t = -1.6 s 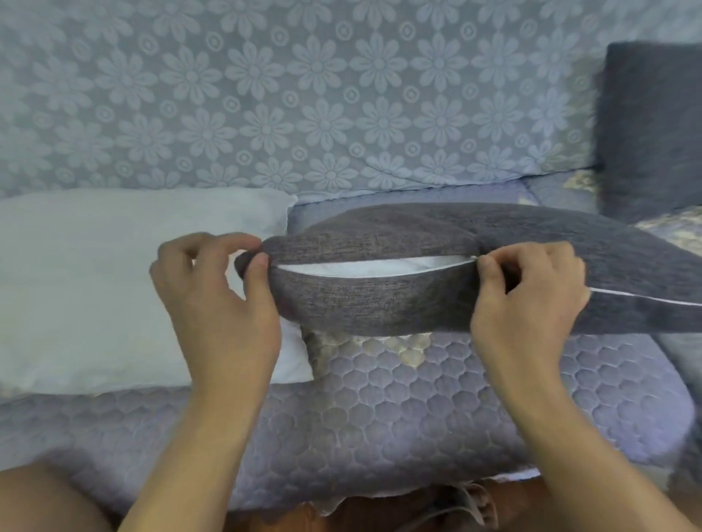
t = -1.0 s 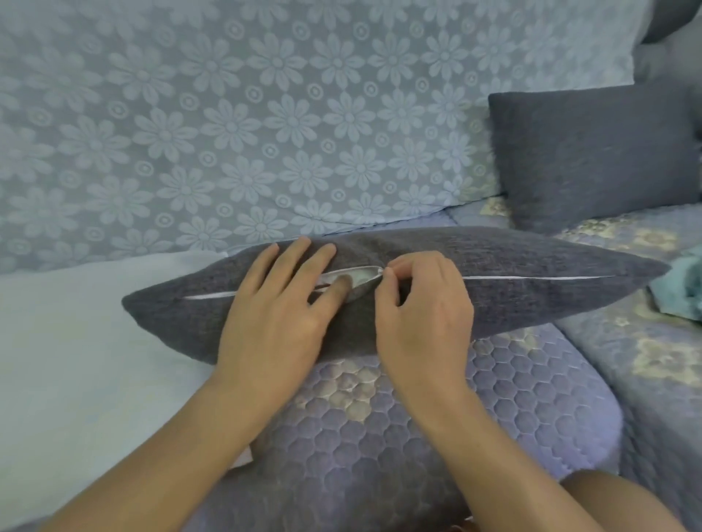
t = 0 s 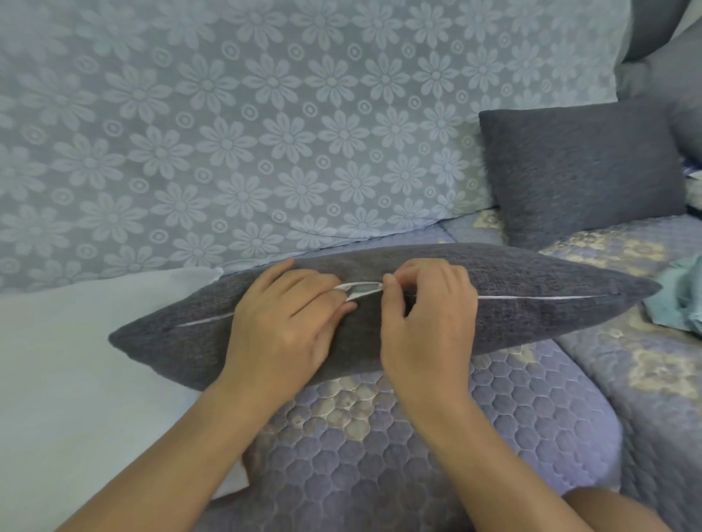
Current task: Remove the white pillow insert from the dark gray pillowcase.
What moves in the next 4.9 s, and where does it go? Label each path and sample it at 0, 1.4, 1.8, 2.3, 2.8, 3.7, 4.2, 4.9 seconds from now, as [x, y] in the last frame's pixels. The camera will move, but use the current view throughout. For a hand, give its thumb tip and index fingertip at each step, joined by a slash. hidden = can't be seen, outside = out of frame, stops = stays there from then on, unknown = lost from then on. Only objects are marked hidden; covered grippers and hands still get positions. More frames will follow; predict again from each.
dark gray zippered pillowcase: [370, 313] [397, 408] [280, 323] [429, 340] [323, 330] [280, 286] [363, 349] [253, 305]
white pillow insert with red piping: [360, 291] [458, 339] [423, 389] [412, 428] [412, 391] [432, 399] [275, 282] outside
left hand: [342, 292]/[335, 295] [416, 312]/[424, 271] [517, 300]/[522, 255] [462, 292]/[445, 313] [675, 469]/[608, 399] [403, 341]/[405, 352] [254, 7]/outside outside
right hand: [393, 274]/[394, 288] [614, 339]/[645, 295] [557, 317]/[524, 282] [514, 355]/[495, 352] [560, 354]/[546, 354] [517, 327]/[506, 322] [421, 259]/[401, 239] [346, 262]/[346, 280]

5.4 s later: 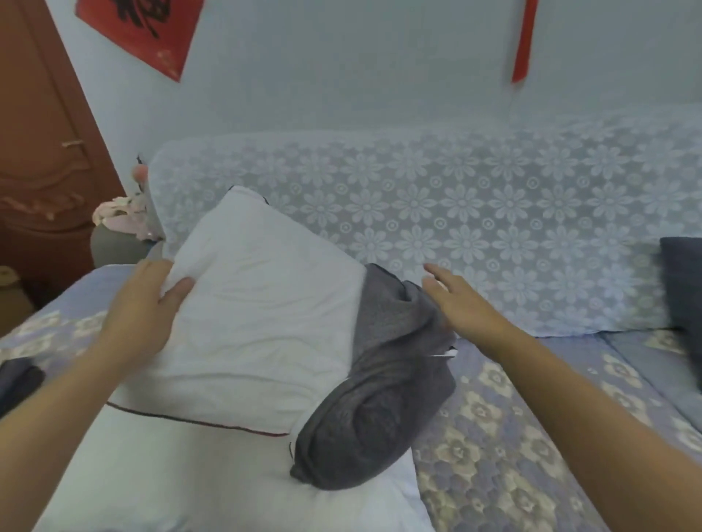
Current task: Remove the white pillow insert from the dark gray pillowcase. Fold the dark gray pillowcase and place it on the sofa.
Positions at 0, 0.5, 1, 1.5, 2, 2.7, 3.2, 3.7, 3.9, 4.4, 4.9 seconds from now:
dark gray zippered pillowcase: [378, 389] [307, 383] [393, 388] [412, 395] [392, 463] [539, 519] [534, 522] [534, 522] [534, 522] [613, 521] outside
white pillow insert with red piping: [263, 324] [216, 335] [245, 337] [263, 368] [231, 392] [305, 353] [308, 342] [262, 314] [264, 304] stops
left hand: [188, 279]/[181, 283] [302, 378]/[284, 364] [367, 341]/[364, 336] [261, 365]/[251, 372] [307, 317]/[298, 304] [287, 345]/[267, 323] [268, 329]/[261, 326] [274, 350]/[273, 351] [435, 460]/[421, 434] [411, 508]/[418, 476] [499, 395]/[520, 405]
right hand: [426, 272]/[425, 261] [350, 364]/[339, 328] [489, 395]/[477, 397] [473, 349]/[464, 349] [381, 330]/[383, 352] [490, 370]/[494, 392] [404, 379]/[403, 385] [421, 392]/[414, 385] [530, 434]/[517, 429] outside [656, 386]/[681, 375]

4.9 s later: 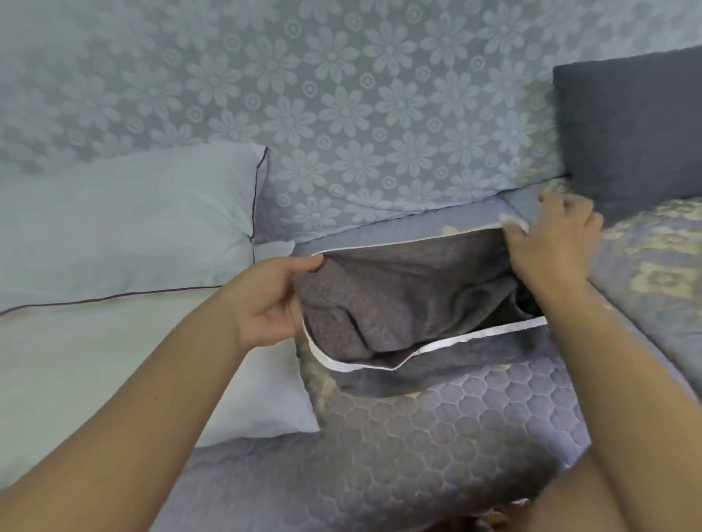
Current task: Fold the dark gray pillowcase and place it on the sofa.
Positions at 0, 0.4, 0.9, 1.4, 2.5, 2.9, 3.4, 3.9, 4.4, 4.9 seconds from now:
dark gray zippered pillowcase: [422, 307] [413, 312] [363, 335] [333, 307] [242, 58] [327, 351] [384, 351] [411, 304] [411, 324] [343, 358]
left hand: [329, 267]/[348, 271] [315, 309]/[319, 253] [290, 299]/[303, 274] [325, 314]/[325, 272] [213, 34]/outside [377, 402]/[372, 377] [332, 342]/[307, 296] [296, 299]/[295, 297] [331, 321]/[341, 333] [352, 342]/[381, 338]
right hand: [512, 225]/[538, 209] [322, 292]/[329, 266] [347, 269]/[333, 269] [326, 302]/[334, 275] outside [536, 322]/[529, 326] [418, 364]/[413, 339] [541, 285]/[540, 285] [377, 326]/[365, 290] [352, 266]/[362, 278]

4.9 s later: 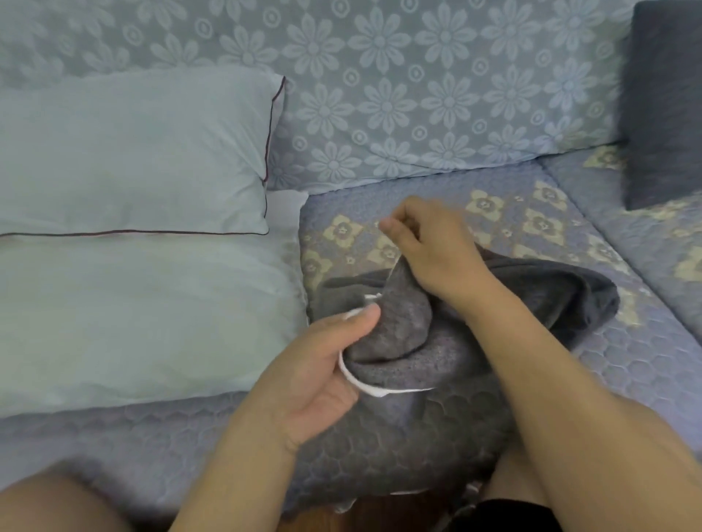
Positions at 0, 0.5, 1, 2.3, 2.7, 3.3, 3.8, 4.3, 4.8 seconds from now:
dark gray zippered pillowcase: [444, 329] [441, 332] [419, 185] [430, 311] [487, 97] [446, 260] [423, 320] [438, 337] [328, 247]
left hand: [381, 304]/[412, 303] [367, 321]/[386, 282] [325, 134]/[324, 128] [339, 252]/[361, 239] outside/[259, 4] [285, 150]/[271, 151] [326, 346]/[306, 347] [294, 339]/[288, 335] [207, 133]/[217, 159]
right hand: [382, 219]/[391, 234] [380, 274]/[378, 275] outside [633, 319]/[602, 307] outside outside [403, 348]/[395, 341] [342, 340]/[350, 335] outside/[328, 27]

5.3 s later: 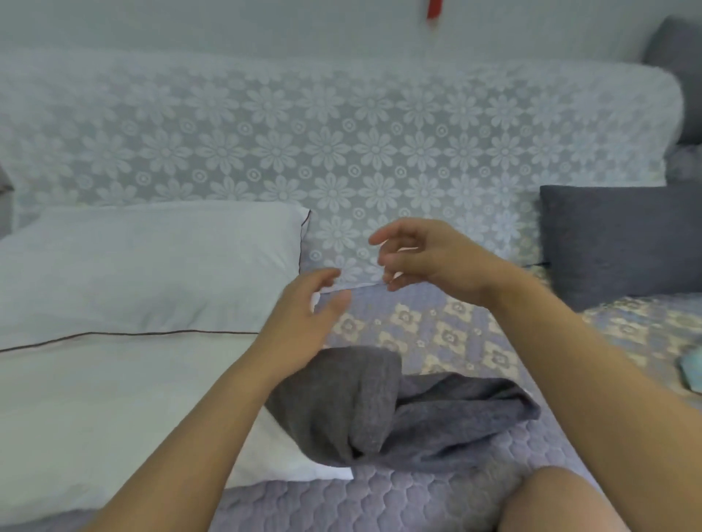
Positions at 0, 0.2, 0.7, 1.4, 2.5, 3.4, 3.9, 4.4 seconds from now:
dark gray zippered pillowcase: [395, 411] [395, 411] [402, 421] [474, 277] [437, 341] [451, 381] [450, 387] [490, 383]
left hand: [346, 293]/[341, 270] [397, 366]/[385, 331] [377, 375]/[375, 382] [275, 187]/[284, 179] [265, 277]/[259, 288] [401, 311]/[399, 310] [416, 357]/[422, 334] [437, 328]/[454, 337]
right hand: [387, 261]/[376, 247] [436, 322]/[427, 319] [525, 402]/[519, 406] [656, 237]/[631, 233] [626, 391]/[636, 396] [518, 342]/[520, 339] [491, 355]/[489, 361] [505, 312]/[510, 321]

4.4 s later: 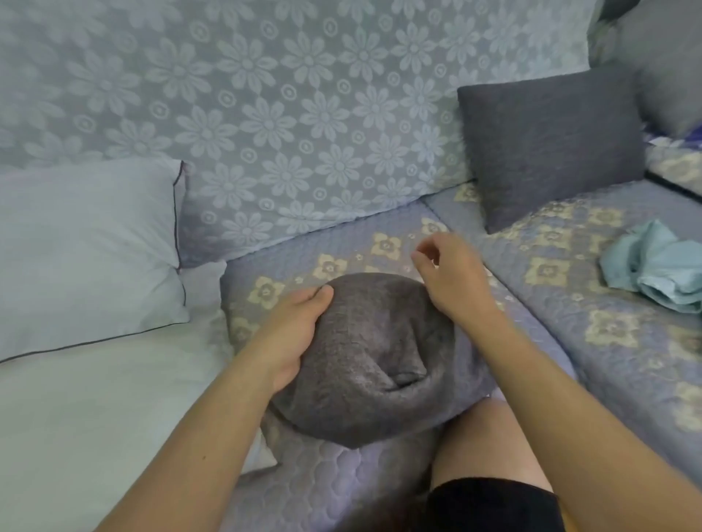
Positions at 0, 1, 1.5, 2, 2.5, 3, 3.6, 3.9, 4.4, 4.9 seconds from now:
dark gray zippered pillowcase: [378, 356] [430, 261] [358, 145] [352, 171] [376, 295] [383, 330] [310, 351] [278, 376] [262, 377] [350, 346]
left hand: [333, 288]/[353, 296] [423, 233]/[405, 173] [178, 52]/[184, 43] [150, 40]/[166, 49] [309, 209]/[283, 172] [288, 366]/[286, 361] [270, 379]/[290, 373] [395, 375]/[385, 356] [372, 366]/[370, 357] [294, 372]/[297, 373]
right hand: [413, 252]/[419, 262] outside [673, 11]/[650, 17] outside/[635, 2] [470, 214]/[492, 195] [482, 358]/[492, 360] [440, 331]/[435, 316] [414, 345]/[406, 335] [386, 365]/[380, 359] [573, 268]/[566, 273]

